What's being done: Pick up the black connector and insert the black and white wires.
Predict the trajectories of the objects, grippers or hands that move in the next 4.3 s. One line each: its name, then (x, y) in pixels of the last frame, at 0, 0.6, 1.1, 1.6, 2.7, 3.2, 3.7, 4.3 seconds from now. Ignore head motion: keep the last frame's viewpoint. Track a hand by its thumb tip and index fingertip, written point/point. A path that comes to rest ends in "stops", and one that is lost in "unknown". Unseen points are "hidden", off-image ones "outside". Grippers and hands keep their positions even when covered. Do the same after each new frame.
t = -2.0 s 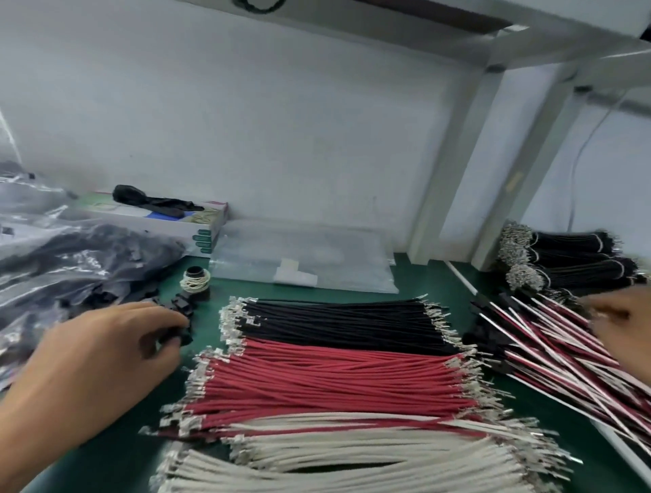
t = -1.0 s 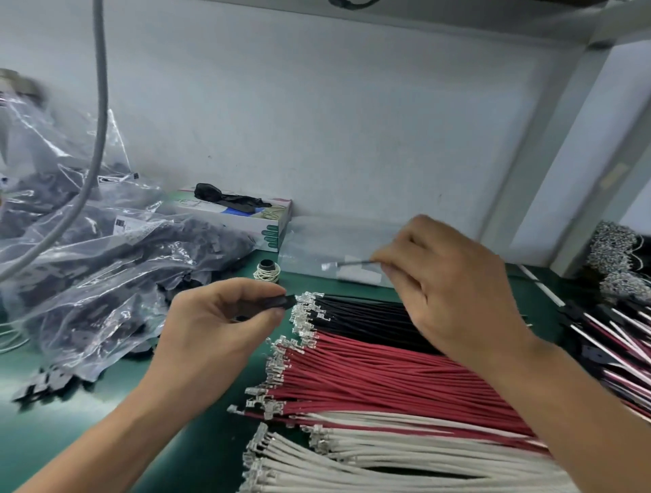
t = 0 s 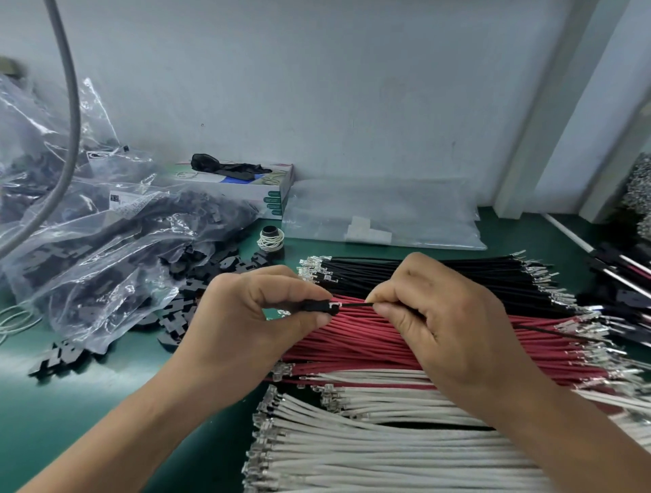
black connector housing: (315, 306) (322, 309) (309, 288) (281, 267) (302, 295) (308, 302) (315, 303) (309, 292)
black wire: (358, 304) (353, 308) (350, 290) (383, 270) (344, 292) (505, 324) (345, 318) (428, 320)
red wire: hidden hidden hidden (385, 313) (528, 300) (338, 309) (346, 312) (427, 313)
left hand: (330, 319)/(335, 297) (333, 324)/(336, 301) (317, 300)/(320, 276) (289, 277)/(289, 258) (298, 290)/(311, 295) (307, 291)/(320, 298) (327, 319)/(328, 305) (320, 303)/(320, 292)
right hand: (377, 299)/(370, 304) (360, 306)/(364, 314) (368, 287)/(371, 282) (368, 316)/(360, 316) (375, 299)/(372, 306) (355, 307)/(351, 315) (359, 315)/(360, 324) (307, 436)/(305, 381)

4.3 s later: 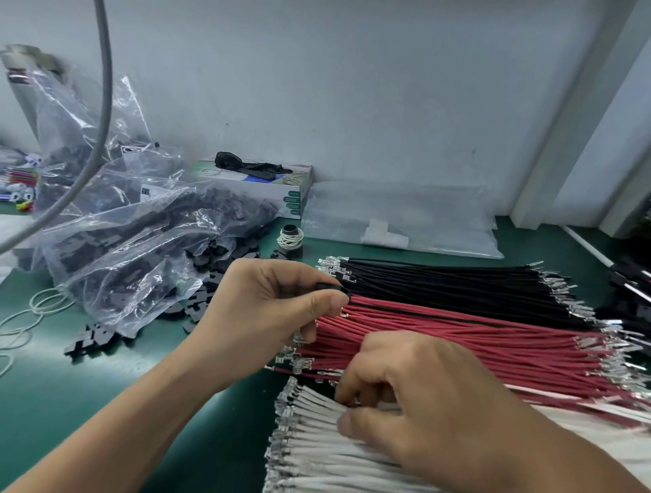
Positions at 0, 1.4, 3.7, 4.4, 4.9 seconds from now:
black connector housing: (332, 290) (325, 282) (356, 209) hidden hidden
black wire: (448, 323) hidden (412, 242) hidden hidden
red wire: (448, 316) (372, 301) (412, 239) hidden hidden
white wire: hidden (378, 294) (423, 238) hidden hidden
left hand: (342, 301)/(342, 290) (332, 297)/(333, 286) (264, 226)/(273, 219) (250, 305)/(254, 287) (261, 273)/(270, 256)
right hand: (328, 427)/(325, 375) (400, 299)/(390, 305) (436, 259)/(426, 262) unknown

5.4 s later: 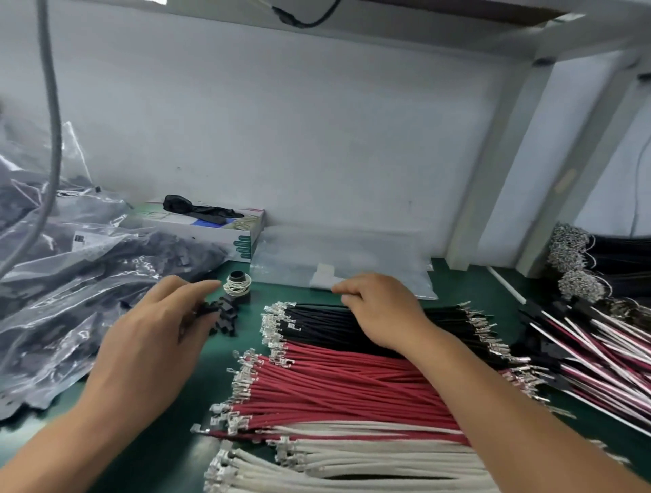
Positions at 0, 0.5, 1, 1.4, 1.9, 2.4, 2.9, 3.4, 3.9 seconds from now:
black connector housing: (201, 310) (203, 312) (276, 342) (275, 348) (282, 355) (283, 359) (279, 337) (254, 327) (254, 329)
black wire: hidden (323, 284) (328, 339) (326, 348) (320, 354) (311, 359) (313, 339) (339, 334) (345, 337)
left hand: (211, 323)/(218, 290) (213, 322)/(221, 306) (281, 361)/(281, 329) (285, 366)/(288, 336) (286, 378)/(289, 344) (287, 380)/(290, 346) (286, 351)/(286, 324) (265, 336)/(267, 318) (266, 338)/(267, 320)
right hand: (342, 292)/(329, 285) (349, 283)/(334, 279) (348, 336)/(343, 341) (343, 343)/(341, 354) (338, 342)/(332, 360) (322, 351)/(323, 362) (339, 328)/(339, 332) (309, 378)/(316, 382) (320, 363)/(320, 372)

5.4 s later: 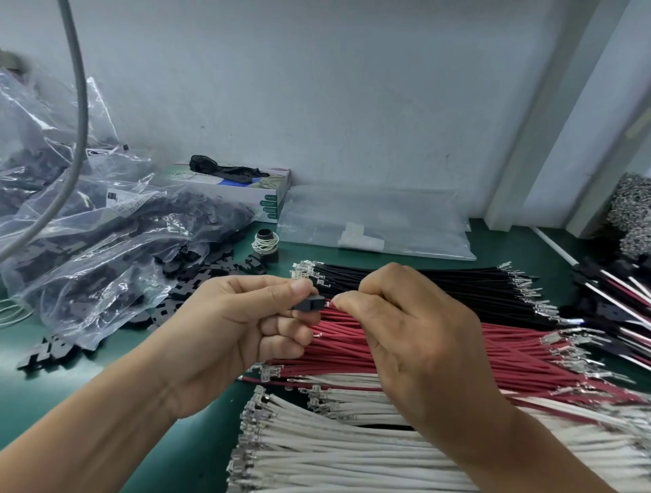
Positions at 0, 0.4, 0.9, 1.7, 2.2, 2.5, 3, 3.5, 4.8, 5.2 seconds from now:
red wire: (331, 304) (346, 308) (349, 317) (423, 331) (344, 313) (342, 311) (339, 316) hidden hidden hidden
left hand: (305, 292)/(319, 299) (317, 325)/(318, 295) (328, 328)/(327, 305) (318, 313)/(313, 291) (315, 316)/(313, 291) (316, 318)/(315, 290) (319, 326)/(320, 297) (329, 331)/(329, 305) unknown
right hand: (366, 291)/(351, 290) (363, 303)/(362, 313) (367, 309)/(375, 317) (305, 443)/(311, 425) (359, 311)/(364, 320) (362, 314)/(363, 322) (362, 305)/(362, 318) (353, 319)/(357, 328) unknown

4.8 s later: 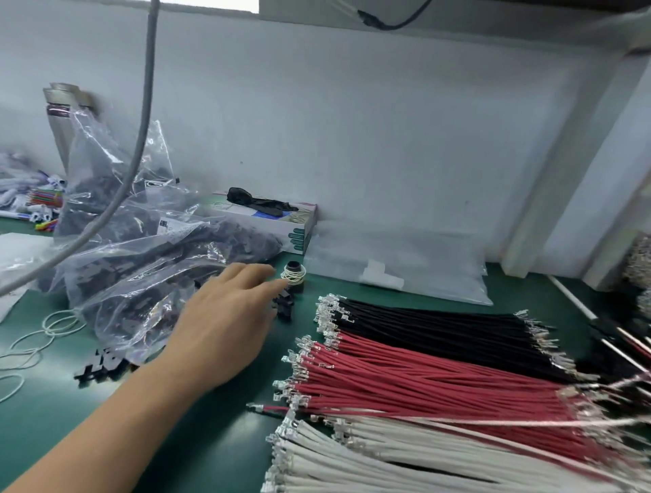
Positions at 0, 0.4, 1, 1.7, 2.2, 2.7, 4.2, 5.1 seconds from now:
black connector housing: hidden hidden hidden (289, 295) (297, 306) (301, 308) (346, 340) (346, 346)
black wire: hidden hidden hidden (368, 287) (381, 289) (379, 262) (380, 343) (371, 350)

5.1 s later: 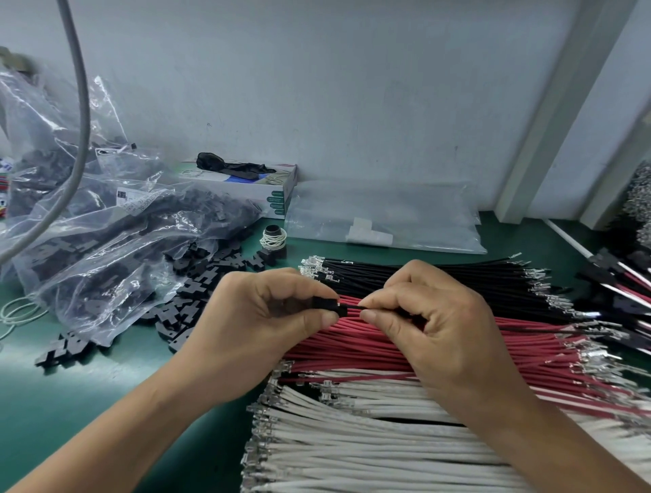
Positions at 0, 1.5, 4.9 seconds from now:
black connector housing: (328, 306) (290, 270) hidden
black wire: (355, 308) (404, 274) hidden
left hand: (333, 320)/(339, 299) (292, 276)/(297, 258) unknown
right hand: (363, 312)/(359, 310) (336, 335)/(339, 331) unknown

